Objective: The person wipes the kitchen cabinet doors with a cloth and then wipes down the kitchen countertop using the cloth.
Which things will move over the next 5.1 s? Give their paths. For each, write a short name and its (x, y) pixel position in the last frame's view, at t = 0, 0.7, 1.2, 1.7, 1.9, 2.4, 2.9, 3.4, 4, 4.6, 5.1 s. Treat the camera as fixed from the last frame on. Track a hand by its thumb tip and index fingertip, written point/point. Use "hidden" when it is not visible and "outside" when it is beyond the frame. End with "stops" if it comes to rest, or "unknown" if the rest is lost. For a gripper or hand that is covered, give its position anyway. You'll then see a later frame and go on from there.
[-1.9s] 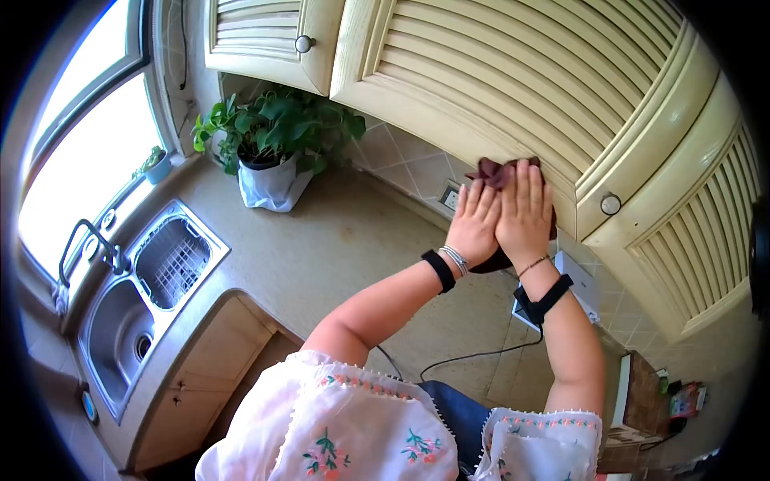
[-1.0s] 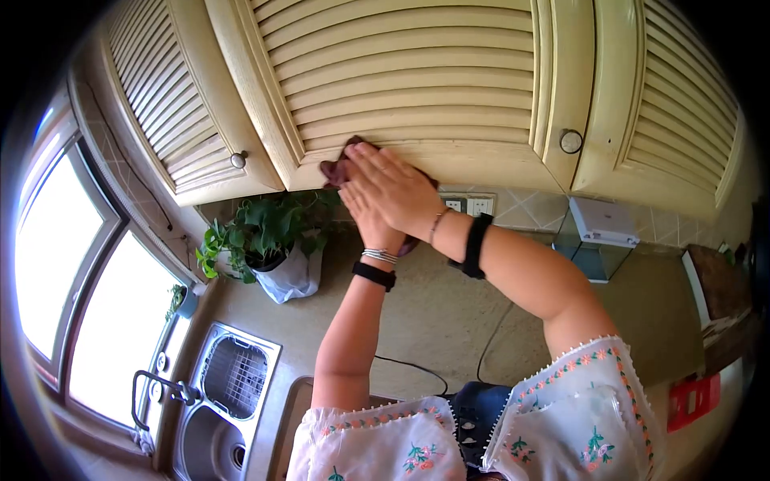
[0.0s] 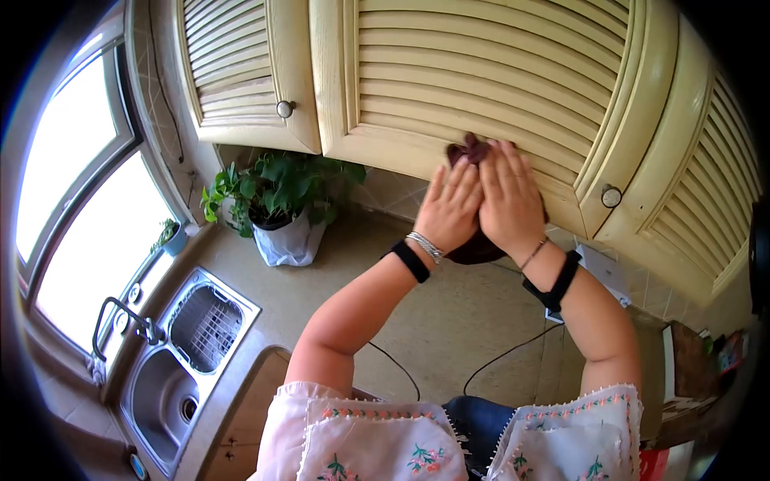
dark maroon cloth: (479, 186) (403, 172) (551, 212) (528, 205) (498, 198) (389, 161) (415, 168) (556, 215) (484, 195) (360, 164) (451, 193)
left hand: (475, 206)/(478, 175) (406, 186)/(392, 141) (549, 226)/(558, 187) (515, 210)/(529, 181) (482, 200)/(494, 169) (363, 168)/(364, 140) (425, 182)/(405, 141) (558, 234)/(560, 193) (461, 209)/(466, 180) (381, 175)/(351, 146) (481, 208)/(466, 173)
right hand: (486, 184)/(485, 151) (395, 160)/(390, 127) (565, 215)/(569, 182) (536, 200)/(535, 167) (501, 190)/(495, 156) (361, 159)/(357, 126) (402, 166)/(395, 135) (565, 224)/(561, 194) (479, 205)/(464, 176) (348, 177)/(330, 155) (458, 212)/(444, 188)

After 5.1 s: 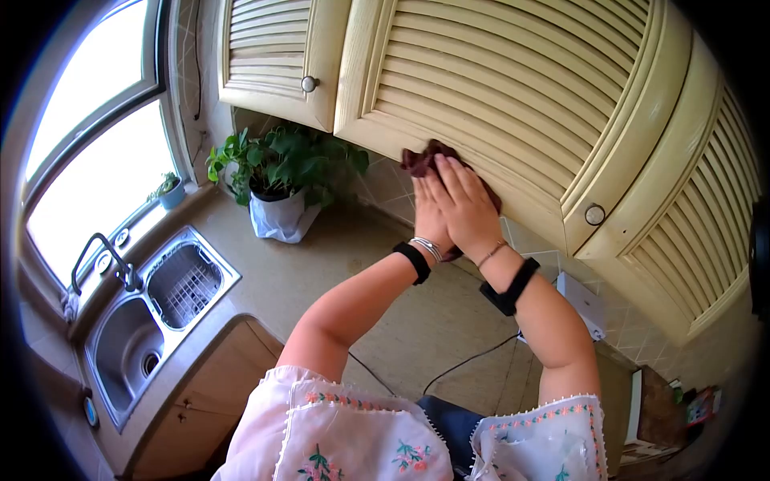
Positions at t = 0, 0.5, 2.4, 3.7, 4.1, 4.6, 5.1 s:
dark maroon cloth: (445, 186) (556, 255) (516, 213) (613, 267) (600, 291) (633, 249) (609, 271)
left hand: (472, 208)/(464, 172) (562, 282)/(566, 244) unknown
right hand: (448, 203)/(440, 177) (558, 268)/(555, 247) (516, 236)/(514, 210) (615, 283)/(621, 261) (604, 297)/(609, 275) (637, 252)/(646, 228) (618, 259)/(624, 232)

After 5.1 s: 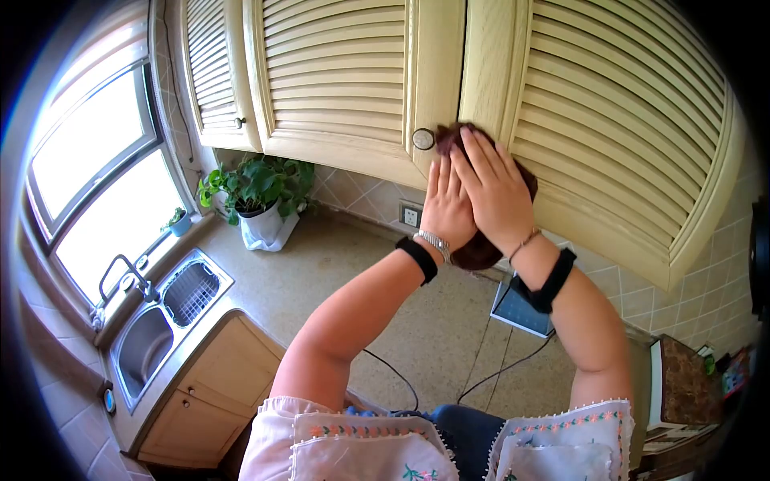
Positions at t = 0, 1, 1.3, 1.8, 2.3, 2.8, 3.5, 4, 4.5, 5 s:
dark maroon cloth: (479, 190) (476, 168) (471, 160) (477, 156) (466, 183) (424, 205) (303, 169) (342, 170) (364, 174) (282, 162)
left hand: (482, 193)/(470, 152) (491, 179)/(475, 139) (497, 176)/(478, 137) (486, 174)/(469, 129) (468, 203)/(458, 166) (421, 217)/(423, 189) (306, 184)/(304, 164) (374, 188)/(364, 157) (365, 190)/(373, 168) (280, 171)/(277, 152)
right hand: (464, 168)/(457, 139) (446, 133)/(438, 111) (438, 134)/(425, 123) (458, 128)/(450, 100) (450, 165)/(443, 140) (418, 188)/(411, 161) (282, 166)/(276, 149) (337, 167)/(331, 146) (362, 173)/(344, 152) (267, 159)/(258, 143)

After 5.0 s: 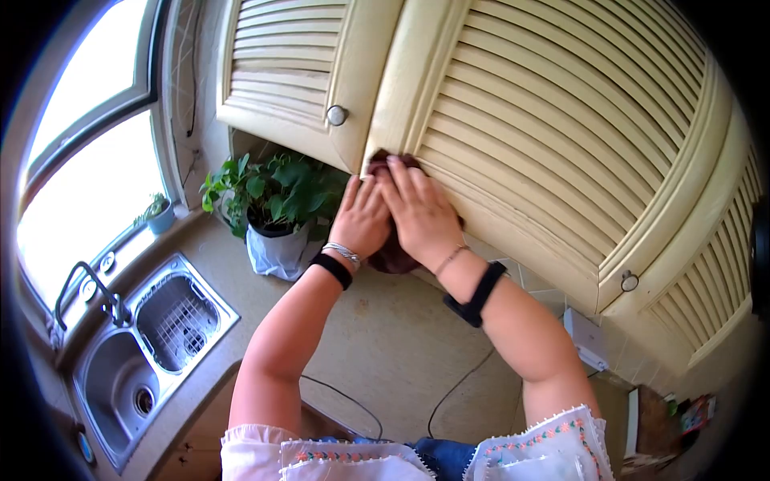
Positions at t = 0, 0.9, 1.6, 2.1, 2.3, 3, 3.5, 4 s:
dark maroon cloth: (402, 210) (523, 274) (447, 221) (555, 274) (575, 297) (418, 211) (483, 230) (589, 316)
left hand: (381, 216)/(381, 186) (528, 305)/(527, 270) (465, 246)/(448, 207) (550, 308)/(560, 278) (557, 313)/(575, 289) (394, 220)/(397, 182) (480, 255)/(484, 214) (573, 326)/(593, 301)
right hand: (387, 205)/(374, 171) (526, 293)/(522, 271) (437, 225)/(428, 197) (562, 296)/(563, 272) (579, 304)/(580, 281) (400, 209)/(390, 173) (486, 253)/(481, 220) (597, 336)/(601, 316)

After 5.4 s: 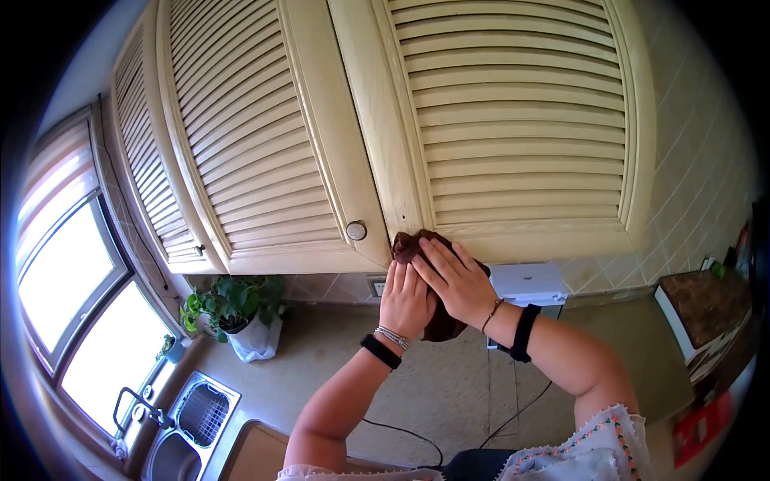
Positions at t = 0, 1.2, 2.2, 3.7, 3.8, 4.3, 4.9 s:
dark maroon cloth: (433, 279) (417, 245) (418, 255) (441, 281) (470, 271) (536, 277) (364, 281)
left hand: (432, 286)/(422, 252) (424, 262)/(407, 226) (425, 275)/(409, 238) (460, 286)/(445, 257) (495, 282)/(487, 255) (513, 284)/(522, 262) (382, 299)/(365, 276)
right hand: (432, 280)/(416, 253) (408, 250)/(389, 222) (415, 259)/(398, 231) (458, 275)/(440, 259) (503, 265)/(487, 249) (547, 265)/(534, 252) (372, 297)/(357, 277)

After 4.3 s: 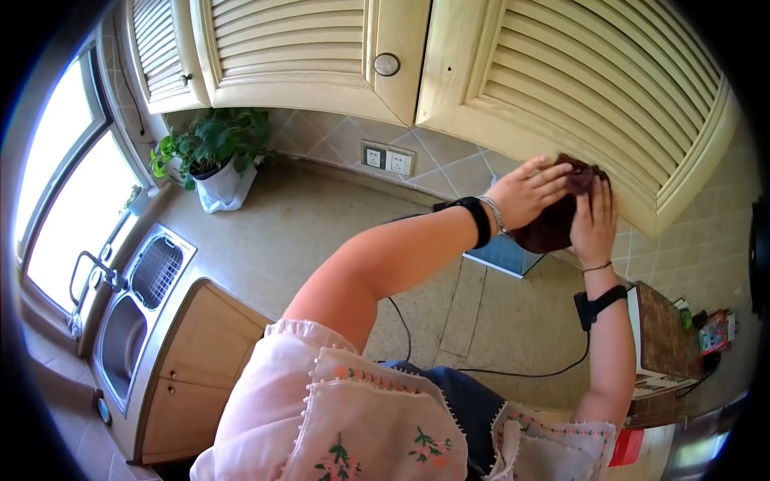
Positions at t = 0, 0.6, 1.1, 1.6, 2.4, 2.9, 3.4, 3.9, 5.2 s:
dark maroon cloth: (562, 204) (373, 133) (375, 243) (335, 232) (401, 156) (393, 137) (366, 127) (403, 136) (396, 134)
left hand: (536, 200)/(554, 183) (385, 160)/(374, 128) (362, 215)/(367, 189) (322, 198)/(329, 181) (380, 162)/(397, 150) (380, 155)/(381, 131) (351, 148)/(350, 125) (387, 159)/(385, 127) unknown
right hand: (576, 200)/(572, 180) (378, 152)/(370, 123) (393, 236)/(405, 221) (348, 263)/(362, 247) (411, 141)/(402, 135) (390, 131)/(385, 131) (357, 118)/(352, 131) (404, 130)/(399, 129) (399, 129)/(393, 129)

